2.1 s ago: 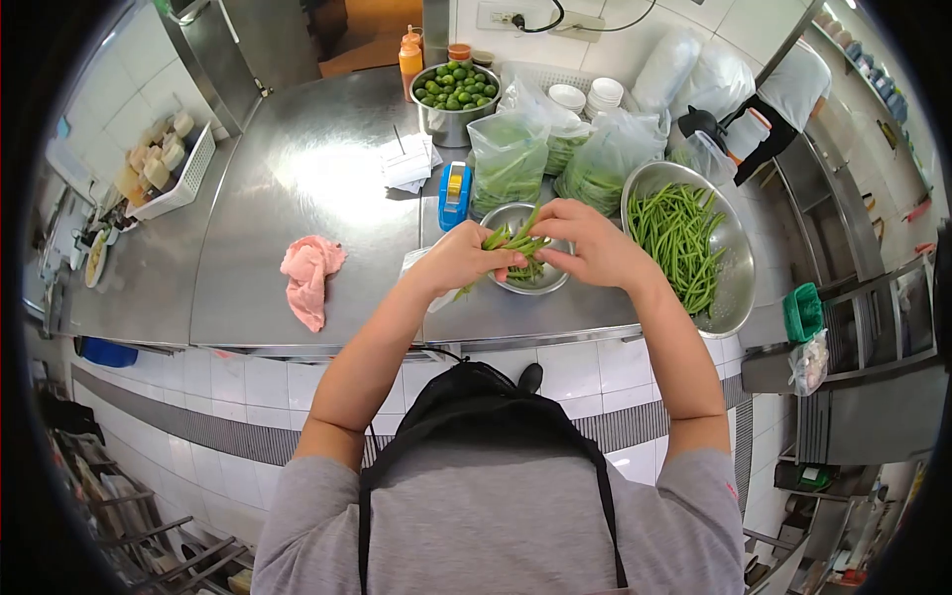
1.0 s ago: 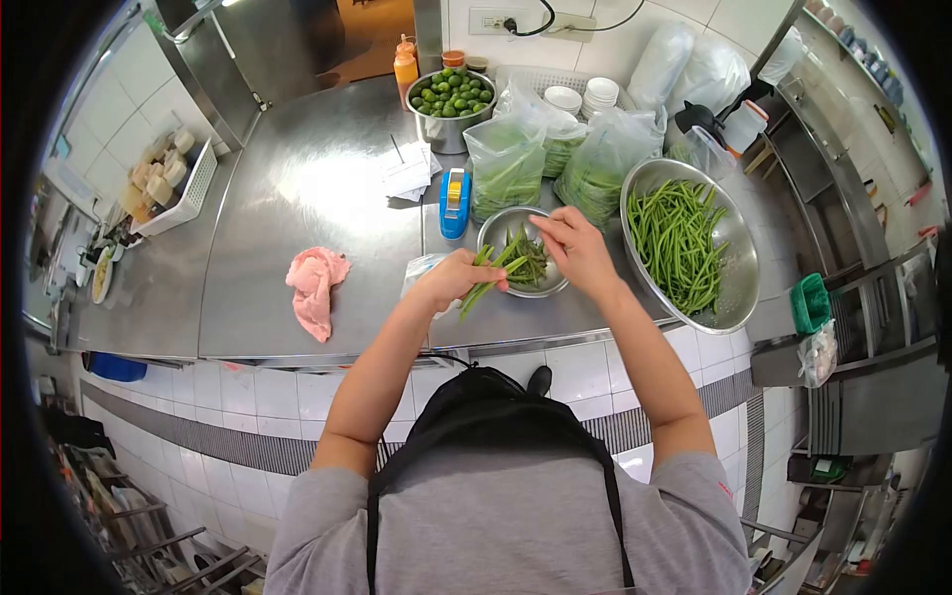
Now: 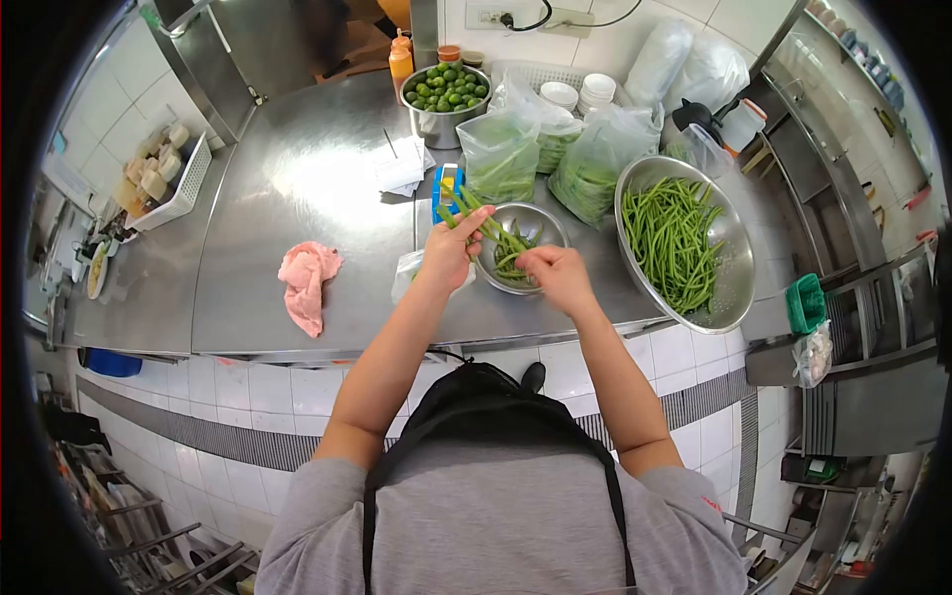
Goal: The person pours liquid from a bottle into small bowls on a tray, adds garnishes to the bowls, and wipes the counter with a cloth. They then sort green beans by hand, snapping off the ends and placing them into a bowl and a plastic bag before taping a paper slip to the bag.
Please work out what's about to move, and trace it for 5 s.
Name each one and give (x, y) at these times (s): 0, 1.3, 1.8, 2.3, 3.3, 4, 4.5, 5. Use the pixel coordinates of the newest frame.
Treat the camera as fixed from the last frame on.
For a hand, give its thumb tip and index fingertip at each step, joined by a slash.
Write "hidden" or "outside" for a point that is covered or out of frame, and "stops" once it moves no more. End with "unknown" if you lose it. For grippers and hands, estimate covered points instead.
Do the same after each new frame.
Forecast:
bunch of green beans: (476, 220) (473, 214) (485, 233) (534, 205) (675, 203) (673, 225) (503, 244) (484, 265)
left hand: (487, 209)/(494, 211) (480, 198)/(484, 195) (492, 217)/(496, 213) (562, 202)/(568, 202) (695, 215)/(683, 220) (692, 228)/(684, 244) (528, 234)/(520, 259) (501, 256)/(486, 280)
right hand: (522, 256)/(517, 260) (571, 214)/(562, 212) (673, 202)/(677, 203) (677, 226)/(680, 228) (744, 225)/(746, 214) (734, 226)/(735, 209) (579, 218)/(576, 214) (528, 251)/(522, 238)

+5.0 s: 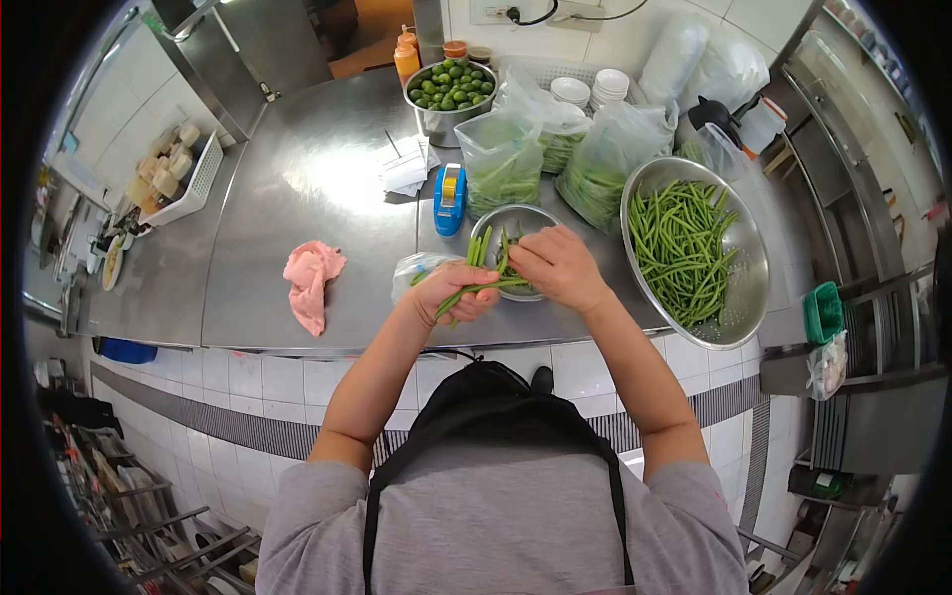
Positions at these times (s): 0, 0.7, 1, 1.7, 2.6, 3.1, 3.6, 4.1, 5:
bunch of green beans: (476, 274) (485, 264) (469, 258) (476, 251) (478, 240) (462, 234) (471, 234) (462, 243) (404, 263)
left hand: (493, 265)/(477, 289) (504, 276)/(487, 294) (497, 253)/(494, 274) (496, 234)/(501, 246) (503, 231)/(511, 240) (477, 217)/(492, 216) (488, 214)/(503, 214) (463, 219)/(484, 215) (418, 240)/(431, 239)
right hand: (523, 259)/(515, 247) (525, 248)/(522, 239) (541, 254)/(536, 248) (537, 239)/(535, 238) (520, 267)/(522, 260) (548, 245)/(545, 244) (525, 249)/(529, 241) (541, 237)/(536, 247) (549, 215)/(549, 204)

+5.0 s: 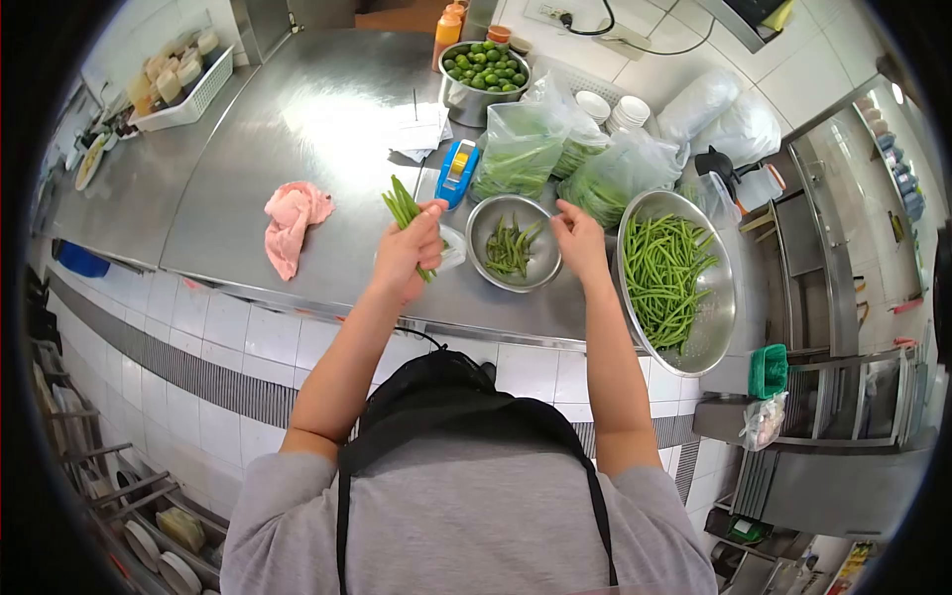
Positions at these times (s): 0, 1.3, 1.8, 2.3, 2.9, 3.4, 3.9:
bunch of green beans: (408, 223) (404, 252) (457, 234) stops
small clear plastic bag: (442, 250) (412, 235) (448, 233) stops
left hand: (433, 203)/(445, 205) (389, 252)/(390, 224) (349, 230)/(350, 206) (375, 288)/(377, 272) (421, 345)/(421, 342) (474, 378)/(470, 376) (561, 374)/(575, 350)
right hand: (554, 214)/(555, 204) (404, 241)/(403, 235) (458, 227)/(466, 224) (478, 275)/(475, 283) (468, 372)/(474, 361) (512, 402)/(515, 399) (656, 302)/(657, 281)

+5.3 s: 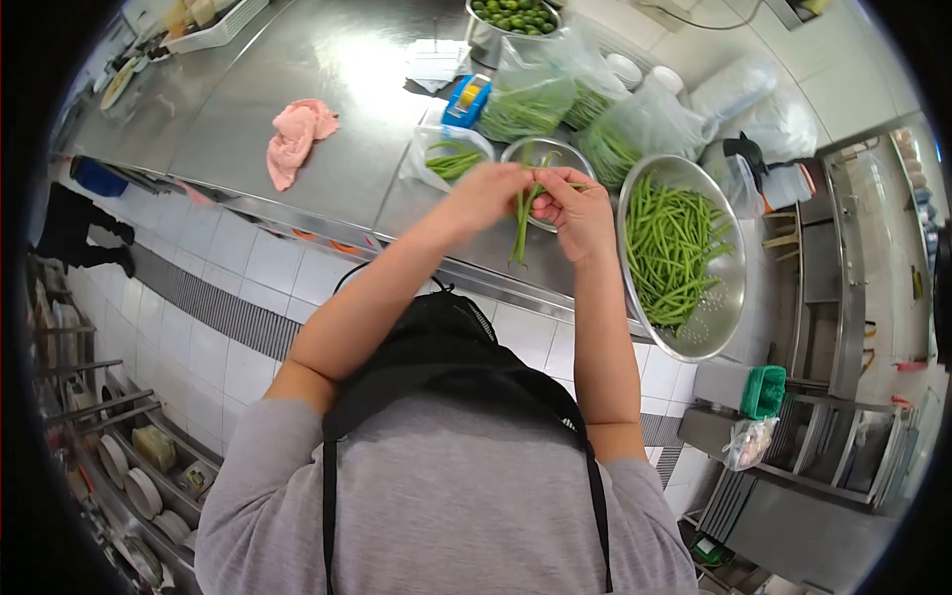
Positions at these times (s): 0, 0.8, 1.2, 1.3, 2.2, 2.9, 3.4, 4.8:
small bunch of green beans: (527, 213) (450, 168) (452, 161) (454, 164) (458, 153) (463, 177) (461, 174) (491, 143)
left hand: (522, 157)/(537, 166) (463, 143)/(479, 154) (468, 137)/(482, 154) (468, 133)/(484, 151) (463, 159)/(468, 178) (454, 177)/(441, 201) (473, 166)/(475, 182) (500, 128)/(512, 126)
right hand: (545, 168)/(538, 170) (487, 142)/(486, 138) (473, 144)/(478, 136) (478, 138)/(482, 132) (515, 134)/(513, 126) (524, 153)/(512, 148) (530, 157)/(527, 142) (531, 160)/(526, 163)

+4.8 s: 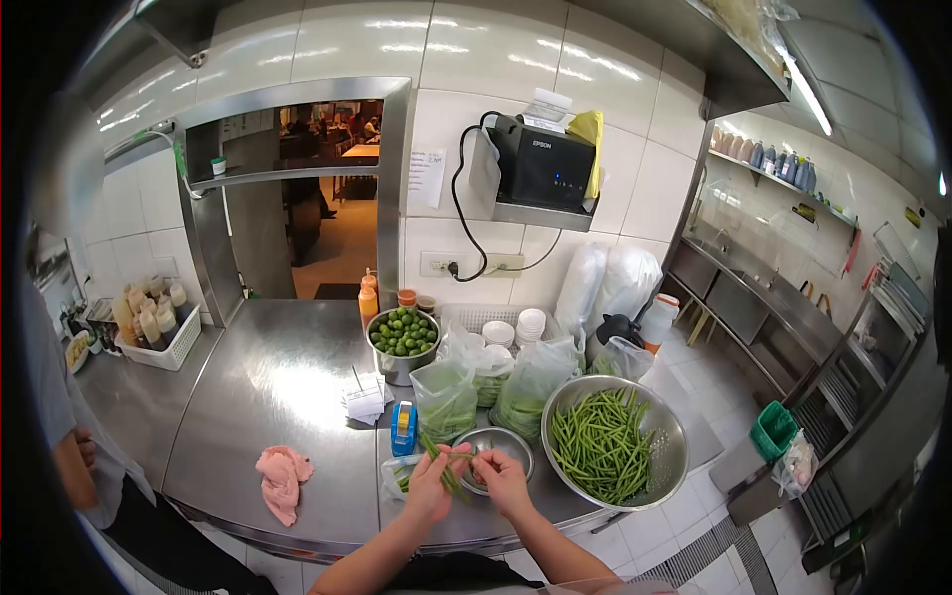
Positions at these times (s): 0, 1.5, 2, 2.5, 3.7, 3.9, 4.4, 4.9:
small bunch of green beans: (440, 463) (339, 502) (274, 594) (243, 548) (293, 500) (297, 473) (348, 426) (338, 432)
blue tape dispenser: (405, 427) (405, 427) (405, 427) (405, 427) (402, 429) (402, 423) (372, 480) (359, 478)
printed paper slip: (544, 120) (414, 113) (325, 544) (342, 570) (316, 479) (317, 452) (370, 412) (348, 406)
printed paper slip: (550, 103) (387, 74) (257, 554) (243, 525) (208, 483) (208, 483) hidden hidden
left hand: (442, 450)/(448, 446) (348, 476)/(345, 460) (273, 559)/(268, 561) (234, 522)/(239, 534) (299, 476)/(300, 475) (296, 447)/(299, 449) (357, 411)/(360, 411) (330, 405)/(338, 404)
right hand: (471, 460)/(469, 463) (434, 104)/(436, 63) (319, 532)/(285, 544) (343, 559)/(315, 556) (389, 446)/(418, 435) (385, 437)/(415, 428) (372, 482)/(382, 480) (362, 495)/(367, 493)

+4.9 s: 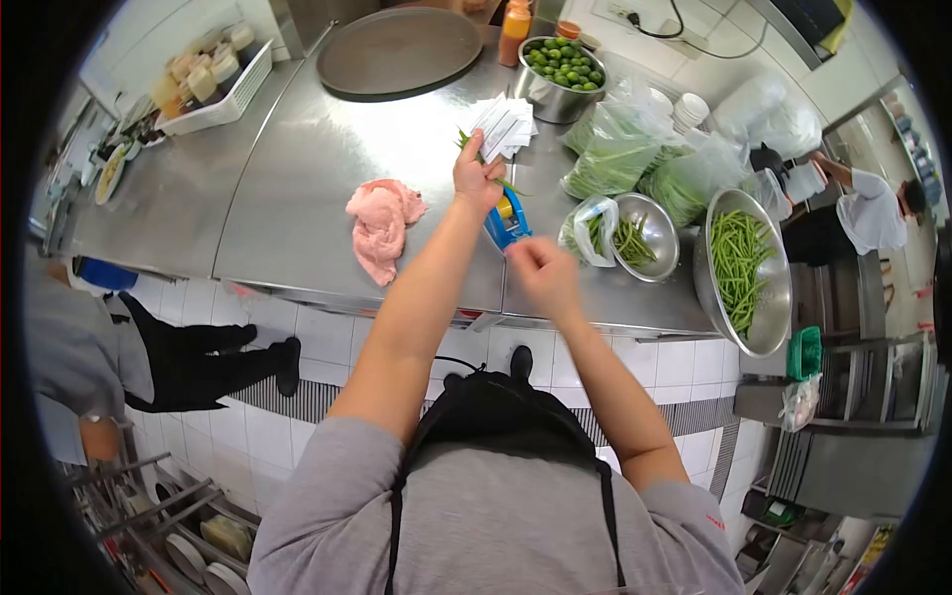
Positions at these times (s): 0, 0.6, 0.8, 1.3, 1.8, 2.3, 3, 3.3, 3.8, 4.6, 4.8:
small bunch of green beans: (480, 161) (494, 153) (489, 152) (478, 154) (479, 153) (528, 210) (539, 246) (536, 243) (517, 292) (630, 243) (630, 243)
printed paper slip: (501, 129) (525, 136) (518, 134) (510, 132) (513, 133) (588, 212) (608, 241) (676, 166) (754, 28) hidden hidden
left hand: (478, 125)/(488, 125) (508, 128)/(509, 129) (497, 131)/(502, 130) (489, 126)/(492, 126) (491, 131)/(492, 131) (568, 202)/(577, 193) (575, 234)/(583, 215) (576, 236)/(583, 218) (510, 241)/(528, 239) (635, 217)/(639, 195) (634, 218)/(639, 196)
right hand: (510, 249)/(512, 247) (388, 259)/(385, 231) (520, 239)/(527, 235) (510, 214)/(509, 218) (497, 261)/(495, 265) (658, 184)/(643, 175) (668, 220)/(686, 162) (723, 155)/(739, 146) (779, 28)/(780, 26) (672, 254)/(670, 255) (656, 269)/(656, 267)

